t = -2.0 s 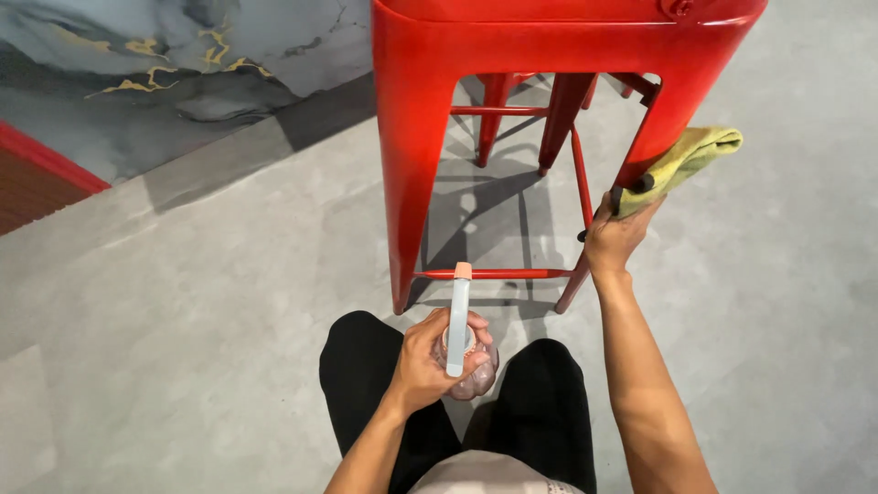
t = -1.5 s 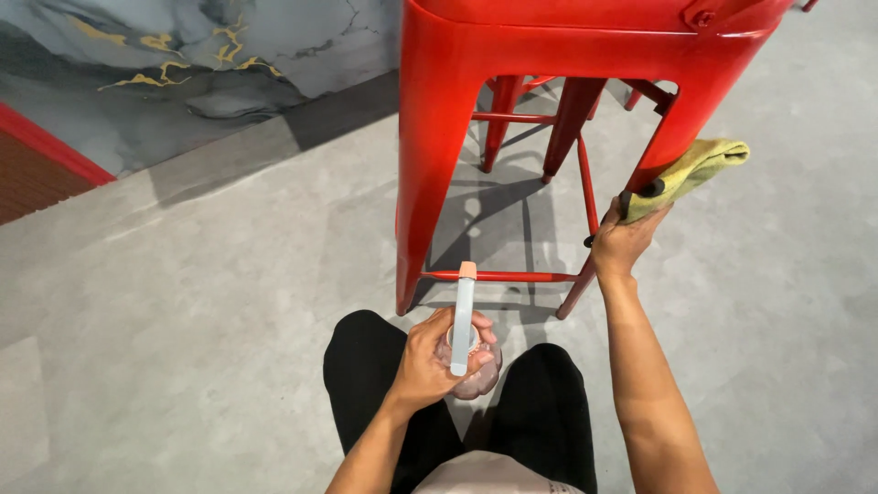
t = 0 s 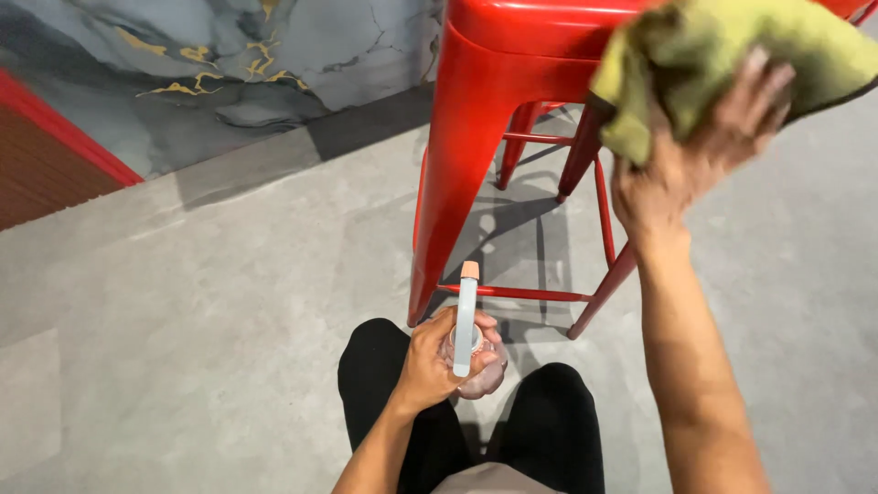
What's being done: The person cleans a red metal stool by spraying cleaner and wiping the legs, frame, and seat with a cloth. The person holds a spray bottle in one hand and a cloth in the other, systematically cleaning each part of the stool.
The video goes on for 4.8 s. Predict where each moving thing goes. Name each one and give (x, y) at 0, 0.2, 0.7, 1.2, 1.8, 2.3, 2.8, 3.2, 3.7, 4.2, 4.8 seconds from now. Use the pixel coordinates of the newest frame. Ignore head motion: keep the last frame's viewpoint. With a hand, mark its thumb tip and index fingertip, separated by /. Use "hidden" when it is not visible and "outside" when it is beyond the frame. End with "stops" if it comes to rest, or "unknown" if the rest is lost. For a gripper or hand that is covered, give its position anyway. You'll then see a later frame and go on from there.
pink spray bottle: (473, 350) (461, 348) (444, 345) (448, 344) (446, 344) (452, 350) (445, 350) (448, 354) (438, 357) (420, 358) (420, 352)
yellow-green cloth: (720, 66) (554, 50) (538, 51) (518, 56) outside (571, 28) (430, 211) (484, 63) (454, 188) (505, 189) (550, 241)
red metal stool with backrest: (583, 117) (583, 117) (583, 117) (583, 117) (583, 117) (583, 117) (583, 117) (583, 117) (583, 117) (559, 111) (602, 128)
left hand: (497, 356)/(489, 322) (484, 352)/(477, 320) (466, 346)/(456, 315) (471, 348)/(463, 317) (470, 348)/(462, 316) (475, 353)/(467, 322) (469, 354)/(458, 325) (470, 356)/(460, 326) (460, 360)/(449, 333) (439, 361)/(431, 333) (447, 365)/(444, 329)
right hand: (632, 123)/(647, 76) (525, 99)/(486, 62) (509, 111)/(493, 68) (481, 109)/(469, 48) (598, 52)/outside (518, 40)/outside (444, 236)/(424, 225) (469, 140)/(449, 103) (439, 217)/(437, 198) (482, 198)/(498, 183) (532, 230)/(537, 226)

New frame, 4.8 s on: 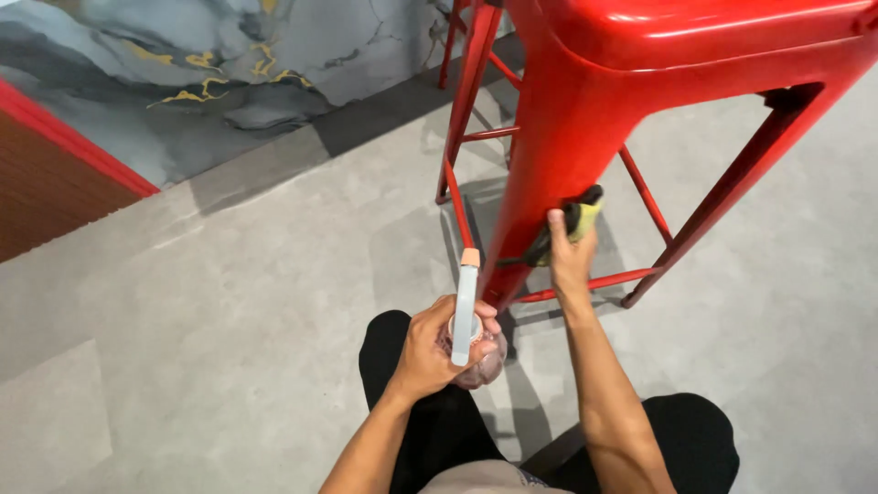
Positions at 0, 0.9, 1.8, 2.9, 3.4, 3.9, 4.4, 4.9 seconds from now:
pink spray bottle: (471, 338) (504, 367) (421, 303) (422, 309) (438, 295) (418, 284) (457, 303) (461, 309)
yellow-green cloth: (576, 222) outside hidden (603, 124) (583, 135) (478, 268) (568, 291) (524, 267)
red metal stool with backrest: (624, 103) (662, 216) stops
left hand: (499, 347)/(491, 313) (530, 386)/(529, 350) (441, 309)/(434, 285) (441, 313)/(438, 285) (456, 306)/(455, 279) (435, 293)/(422, 280) (473, 310)/(467, 271) (477, 319)/(475, 296)
right hand: (557, 213)/(561, 210) outside (693, 28)/(705, 14) (608, 158)/(588, 136) (572, 157)/(562, 135) (483, 290)/(482, 270) (573, 321)/(560, 282) (535, 268)/(534, 263)

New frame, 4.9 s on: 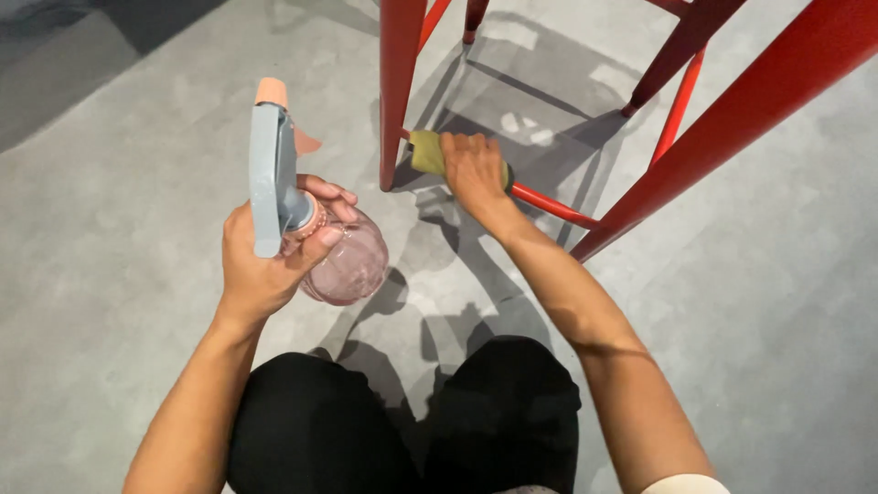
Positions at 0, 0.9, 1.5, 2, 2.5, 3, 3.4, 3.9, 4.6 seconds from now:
pink spray bottle: (314, 220) (314, 202) (305, 206) (339, 136) (423, 220) (423, 220) (416, 216) (415, 203) (435, 193)
yellow-green cloth: (439, 155) (438, 161) (436, 143) outside (598, 194) outside (829, 2) outside (799, 38)
left hand: (343, 229)/(334, 196) (338, 223)/(335, 184) (330, 222)/(331, 184) (364, 164)/(378, 69) (445, 242)/(458, 198) (447, 249)/(461, 195) (445, 244)/(456, 191) (446, 212)/(456, 166) (461, 209)/(470, 162)
right hand: (453, 154)/(451, 148) (446, 170)/(449, 151) (450, 147)/(449, 136) outside (535, 192)/(586, 170) outside (729, 50)/outside outside (700, 77)/(843, 3)

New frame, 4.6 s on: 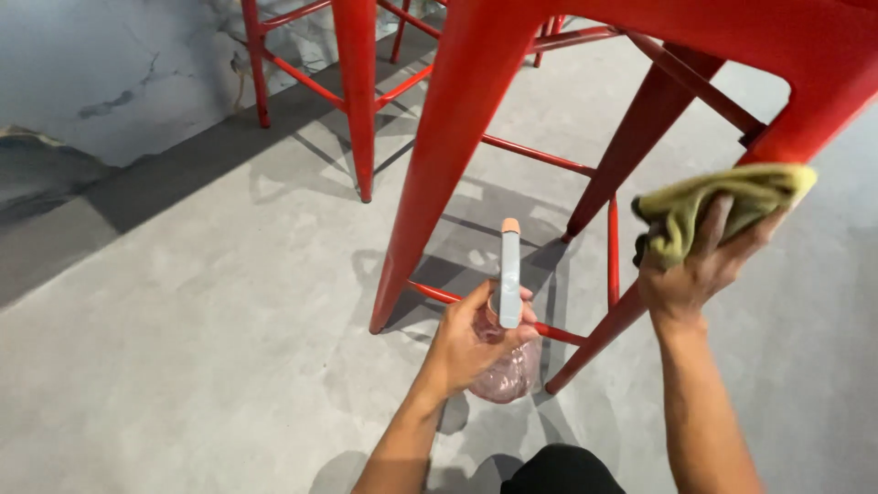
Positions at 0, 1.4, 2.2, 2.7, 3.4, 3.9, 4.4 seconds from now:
pink spray bottle: (506, 327) (509, 349) (507, 350) (502, 347) (495, 347) (514, 347) (541, 357)
yellow-green cloth: (713, 206) (696, 216) (727, 210) (801, 138) (766, 178) (743, 204) (757, 192)
left hand: (535, 336)/(527, 299) (525, 370)/(527, 325) (526, 372)/(518, 328) (523, 364)/(515, 316) (522, 361)/(509, 311) (535, 372)/(526, 326) (558, 381)/(549, 330)
right hand: (661, 227)/(731, 190) (634, 229)/(712, 218) (676, 198)/(722, 179) (720, 168)/(770, 142) unknown

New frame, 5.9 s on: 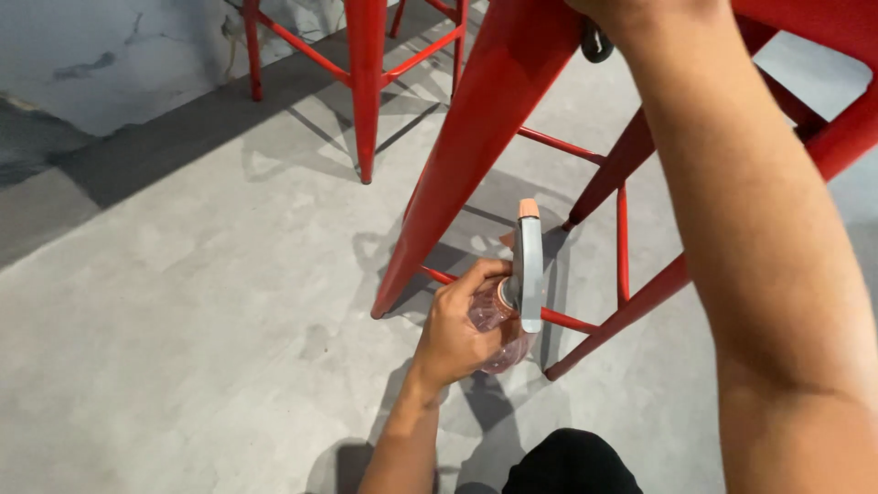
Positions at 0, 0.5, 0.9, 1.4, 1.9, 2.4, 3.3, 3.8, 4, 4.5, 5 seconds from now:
pink spray bottle: (510, 302) (528, 320) (533, 326) (537, 316) (499, 287) (409, 301) (420, 293) (416, 298) (387, 283) (409, 287) (460, 265)
yellow-green cloth: hidden (834, 147) (592, 329) (590, 339) (622, 321) (459, 280) (560, 203) (471, 231) (445, 240) (456, 169) (568, 44)
left hand: (528, 321)/(519, 275) (546, 341)/(537, 299) (552, 347)/(543, 306) (553, 342)/(543, 300) (504, 311)/(513, 271) (427, 323)/(421, 285) (441, 307)/(434, 259) (437, 309)/(425, 264) (410, 301)/(396, 257) (432, 300)/(419, 253) (484, 284)/(474, 236)

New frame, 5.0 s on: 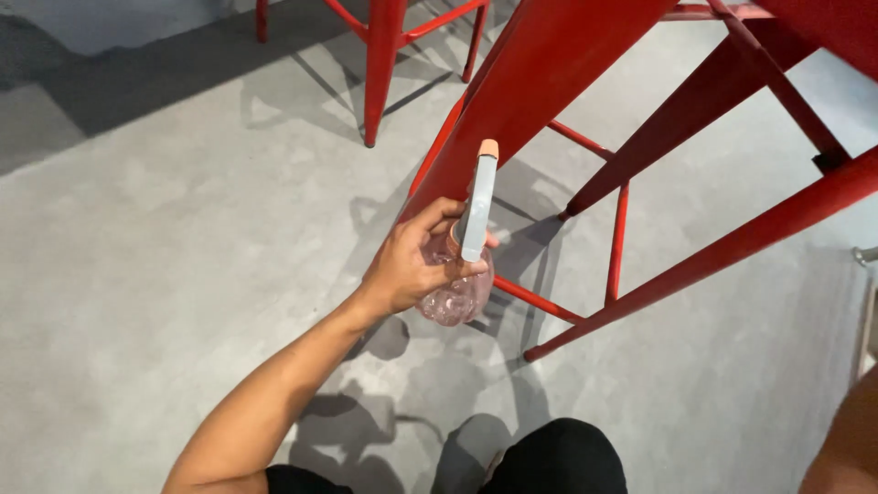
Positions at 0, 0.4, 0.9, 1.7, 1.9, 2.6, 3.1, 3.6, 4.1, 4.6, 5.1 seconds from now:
pink spray bottle: (462, 254) (584, 165) hidden hidden hidden hidden hidden hidden hidden hidden hidden
yellow-green cloth: (595, 50) outside outside outside outside outside outside outside outside outside outside
left hand: (483, 274)/(478, 228) (616, 208)/(597, 132) unknown
right hand: (681, 99)/(692, 22) outside outside outside outside outside outside (854, 17)/outside (795, 54)/outside outside outside

